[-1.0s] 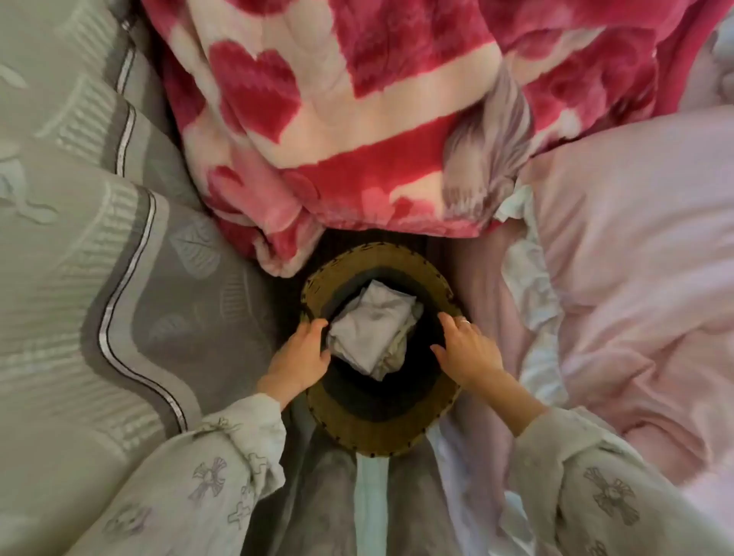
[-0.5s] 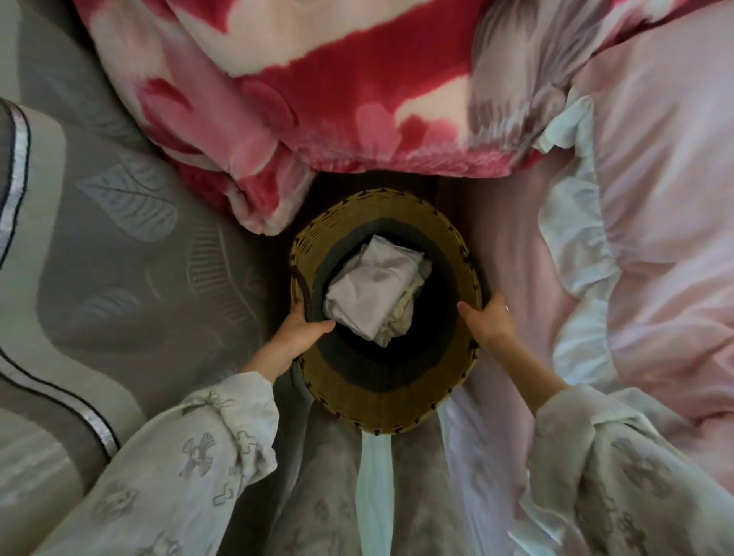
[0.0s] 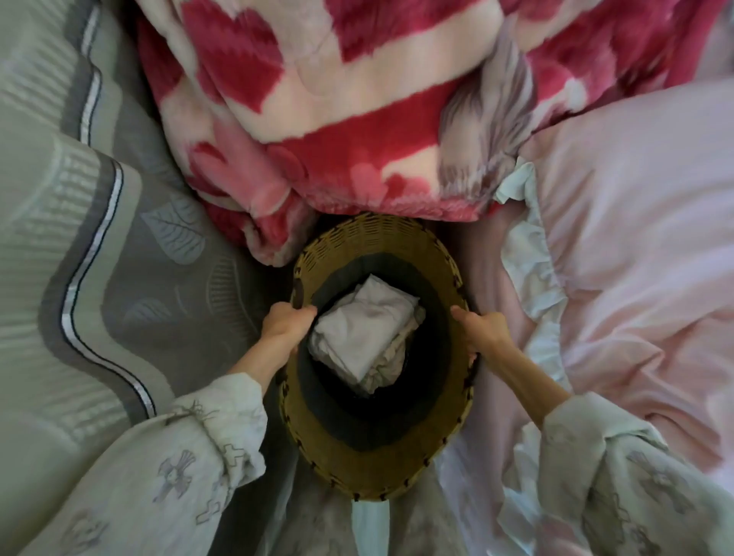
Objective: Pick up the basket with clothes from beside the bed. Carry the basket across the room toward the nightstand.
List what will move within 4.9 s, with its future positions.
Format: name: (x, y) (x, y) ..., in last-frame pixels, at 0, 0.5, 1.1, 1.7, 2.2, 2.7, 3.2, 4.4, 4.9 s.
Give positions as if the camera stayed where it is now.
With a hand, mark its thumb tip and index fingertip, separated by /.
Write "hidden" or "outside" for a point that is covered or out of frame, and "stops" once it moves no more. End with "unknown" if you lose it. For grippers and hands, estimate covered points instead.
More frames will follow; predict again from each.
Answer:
woven laundry basket with clothes: (377, 354) (402, 470) hidden hidden hidden hidden hidden hidden hidden
left hand: (313, 308)/(302, 316) (300, 334)/(289, 360) unknown
right hand: (452, 308)/(464, 331) (519, 340)/(538, 361) unknown

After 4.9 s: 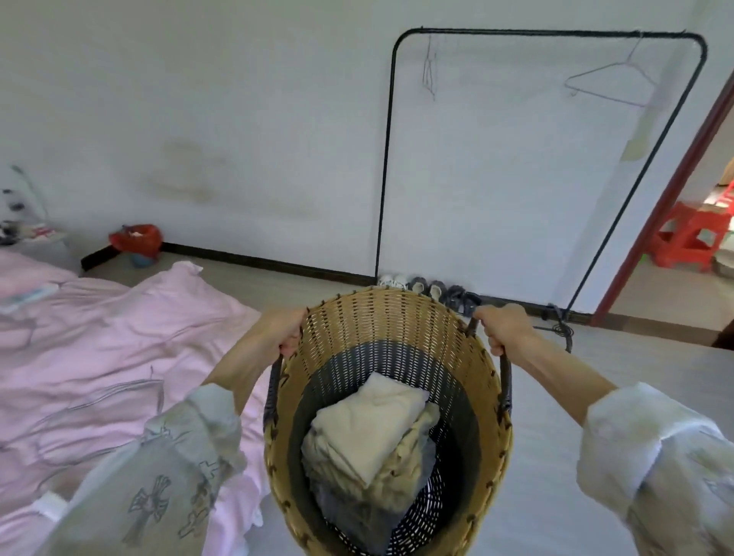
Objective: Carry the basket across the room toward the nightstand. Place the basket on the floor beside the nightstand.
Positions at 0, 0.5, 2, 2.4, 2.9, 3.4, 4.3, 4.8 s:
woven laundry basket with clothes: (388, 429) (389, 271) (266, 179) (242, 168) (196, 167) (148, 163) (94, 181) (95, 204)
left hand: (307, 315)/(301, 321) (324, 224)/(326, 224) (228, 158)/(232, 156) (202, 157)/(207, 156) (156, 159)/(160, 156) (107, 154)/(110, 152) (62, 184)/(63, 181) (71, 212)/(76, 211)
right hand: (479, 317)/(483, 322) (422, 208)/(426, 207) (271, 155)/(271, 159) (236, 146)/(239, 142) (190, 149)/(193, 145) (141, 146)/(145, 144) (103, 173)/(105, 169) (106, 198)/(106, 194)

